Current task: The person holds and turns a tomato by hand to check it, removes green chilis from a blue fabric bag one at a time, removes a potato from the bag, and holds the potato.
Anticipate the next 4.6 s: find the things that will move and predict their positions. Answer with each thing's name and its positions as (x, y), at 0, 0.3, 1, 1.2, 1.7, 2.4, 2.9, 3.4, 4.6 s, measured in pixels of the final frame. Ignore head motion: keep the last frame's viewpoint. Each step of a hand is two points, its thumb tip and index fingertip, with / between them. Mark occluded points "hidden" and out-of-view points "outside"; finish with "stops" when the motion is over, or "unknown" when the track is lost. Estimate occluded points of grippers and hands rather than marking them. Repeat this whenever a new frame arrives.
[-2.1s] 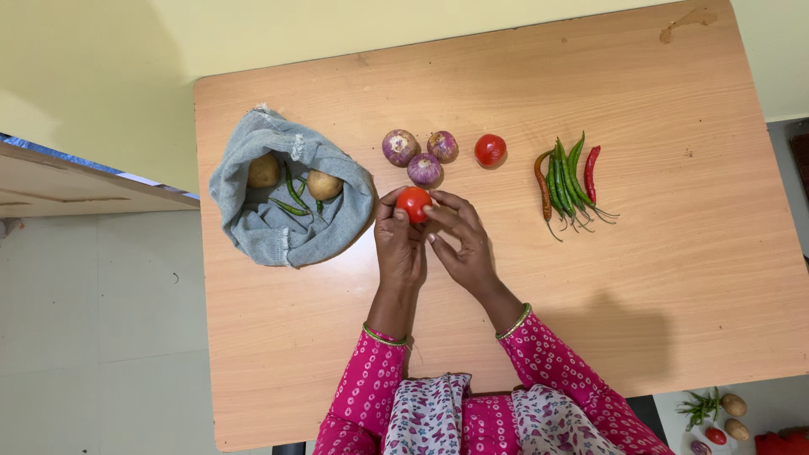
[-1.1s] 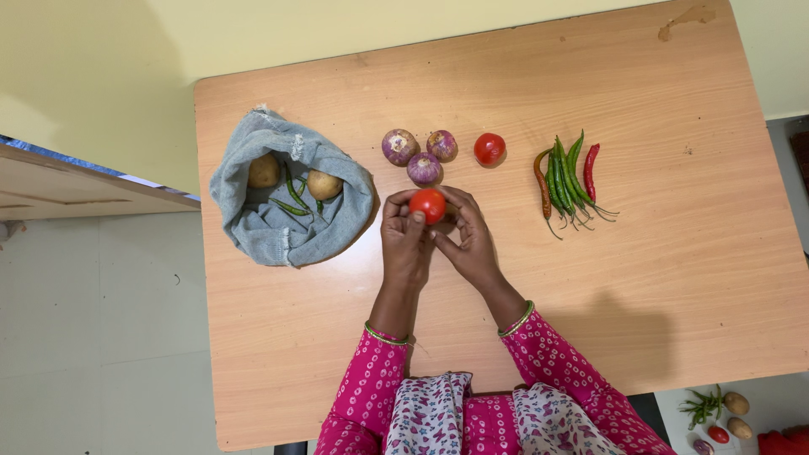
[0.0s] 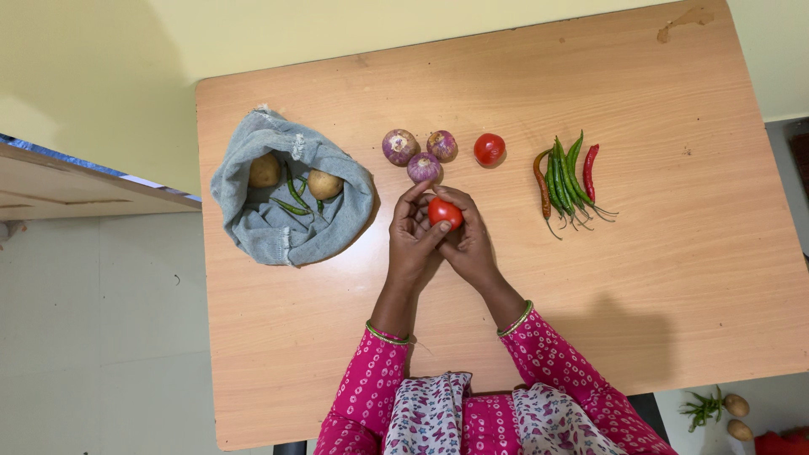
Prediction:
red tomato: (445, 214) (441, 210) (430, 202) (440, 209) (436, 205) (454, 215) (433, 206) (447, 216) (427, 205)
left hand: (450, 221)/(429, 182) (440, 221)/(418, 184) (421, 209)/(423, 187) (441, 218)/(435, 190) (434, 216)/(424, 191) (455, 229)/(446, 194) (442, 218)/(427, 187) (454, 226)/(442, 196) (438, 217)/(419, 197)

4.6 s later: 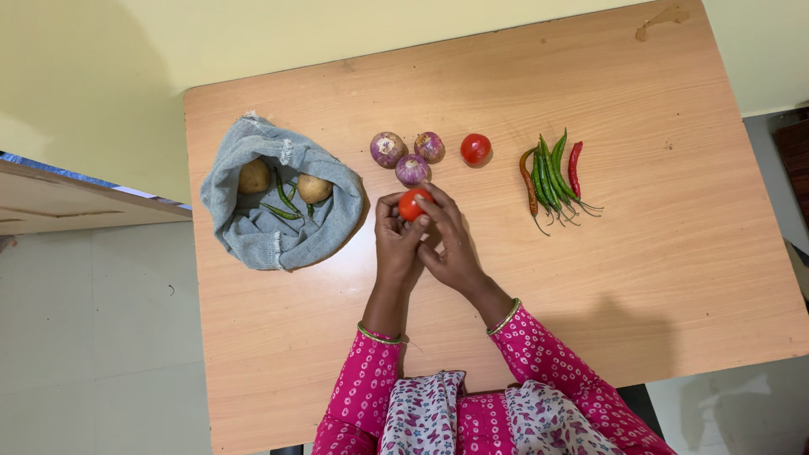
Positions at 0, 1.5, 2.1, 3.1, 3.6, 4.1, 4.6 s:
red tomato: (416, 205) (416, 205) (407, 201) (425, 203) (402, 197) (435, 214) (405, 196)
left hand: (428, 216)/(408, 197) (427, 215)/(412, 195) (408, 210)/(395, 189) (422, 212)/(418, 184) (395, 201)/(395, 172) (436, 218)/(425, 176) (392, 202)/(398, 188)
right hand: (420, 242)/(416, 197) (420, 237)/(423, 187) (418, 236)/(425, 183) (421, 231)/(431, 184) (419, 234)/(422, 190) (423, 229)/(427, 191) (412, 234)/(424, 179)

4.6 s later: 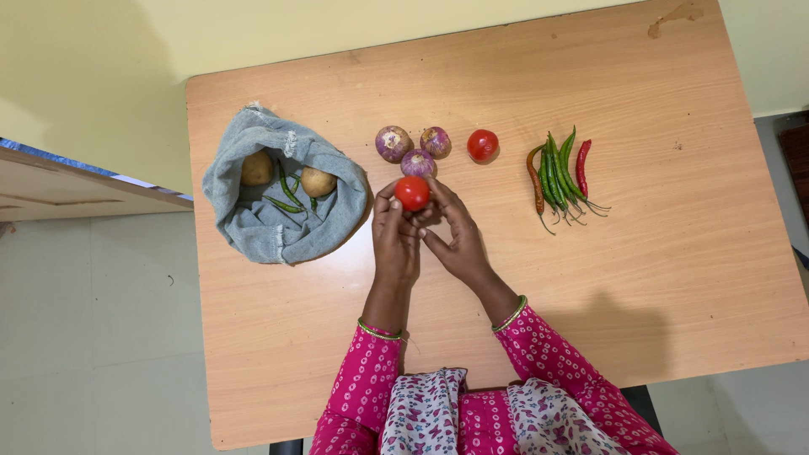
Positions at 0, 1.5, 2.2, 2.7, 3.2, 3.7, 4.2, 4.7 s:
red tomato: (411, 193) (405, 191) (439, 207) (421, 201) (473, 188) (486, 183) (481, 184) (478, 181)
left hand: (397, 200)/(404, 185) (400, 198)/(397, 174) (436, 219)/(422, 183) (423, 209)/(411, 189) (422, 206)/(417, 186) (418, 209)/(416, 193) (432, 223)/(429, 209) (432, 228)/(431, 216)
right hand: (417, 232)/(430, 177) (418, 236)/(416, 195) (426, 231)/(433, 189) (423, 232)/(433, 186) (454, 202)/(473, 166) (471, 193)/(500, 167) (464, 189)/(499, 168) (462, 192)/(503, 165)

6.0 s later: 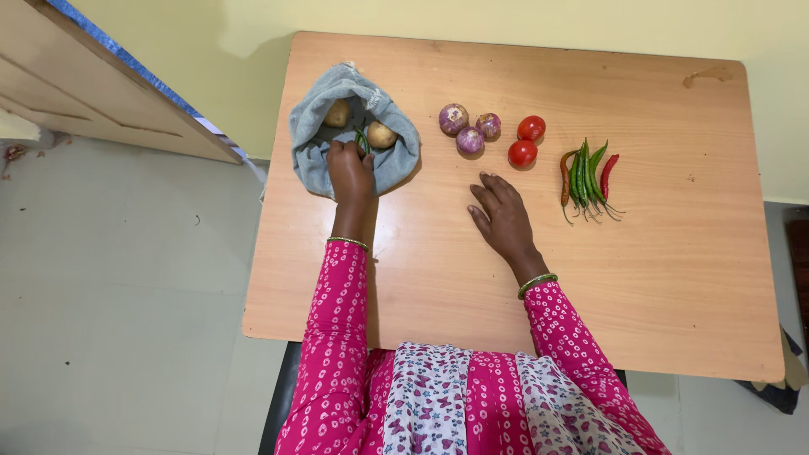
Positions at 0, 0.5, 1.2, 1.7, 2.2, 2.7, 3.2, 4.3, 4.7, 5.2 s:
small red tomato: hidden hidden (310, 123) (424, 166) (471, 189) (480, 200) (476, 194) (480, 202) (467, 185) (473, 202)
blue fabric bag: (353, 131) (353, 131) (333, 131) stops
left hand: (372, 158)/(361, 155) (341, 137)/(334, 130) (317, 132)/(294, 109) (432, 182)/(423, 157) (476, 205)/(465, 170) (480, 216)/(469, 170) (475, 203)/(468, 175) (483, 216)/(481, 192) (472, 198)/(462, 178) (479, 214)/(464, 169)

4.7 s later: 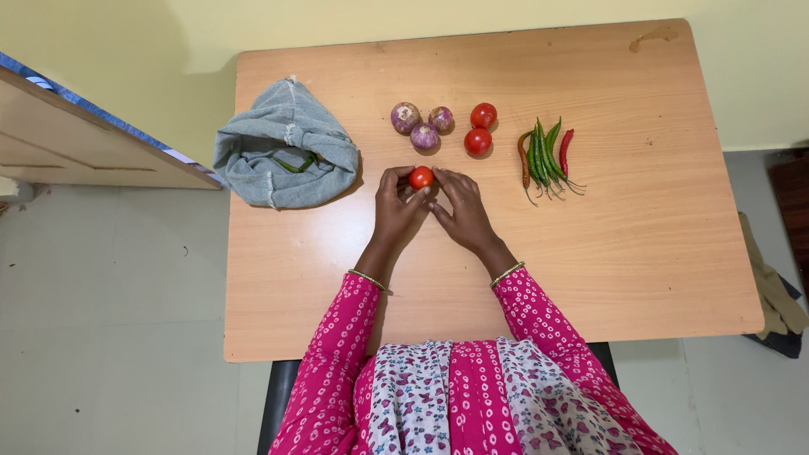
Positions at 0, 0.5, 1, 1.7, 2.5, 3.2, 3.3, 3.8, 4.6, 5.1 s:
small red tomato: (421, 178) (429, 193) (423, 179) (422, 183) (416, 174) (431, 186) (424, 181) stops
left hand: (428, 190)/(415, 171) (437, 204)/(416, 163) (428, 193)/(418, 165) (432, 197)/(422, 168) (428, 188)/(412, 164) (437, 202)/(429, 174) (433, 197)/(422, 170) (437, 197)/(426, 171) (431, 195)/(417, 169) (433, 192)/(426, 175)

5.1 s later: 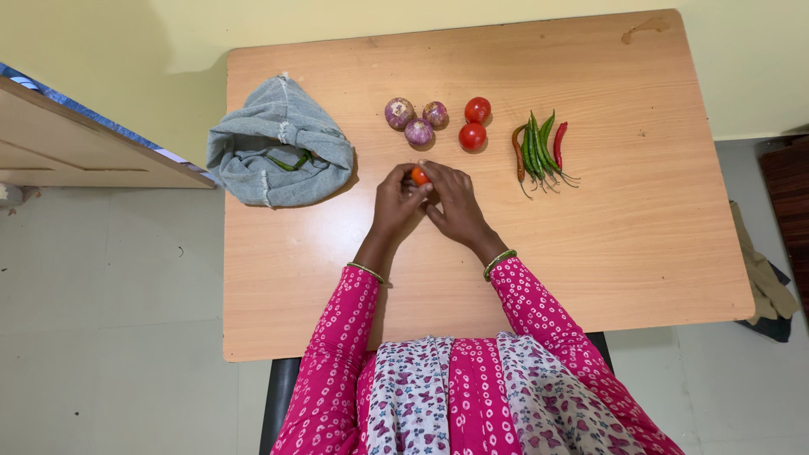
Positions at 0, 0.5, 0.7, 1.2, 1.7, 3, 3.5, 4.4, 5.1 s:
small red tomato: (421, 176) (433, 187) (421, 175) (418, 171) (429, 184) (436, 194) (412, 167) (414, 168) (420, 174)
left hand: (431, 186)/(424, 169) (438, 201)/(433, 177) (427, 187)/(421, 166) (424, 186)/(418, 162) (433, 199)/(428, 169) (438, 209)/(436, 180) (418, 184)/(411, 160) (419, 183)/(411, 161) (428, 190)/(417, 161)

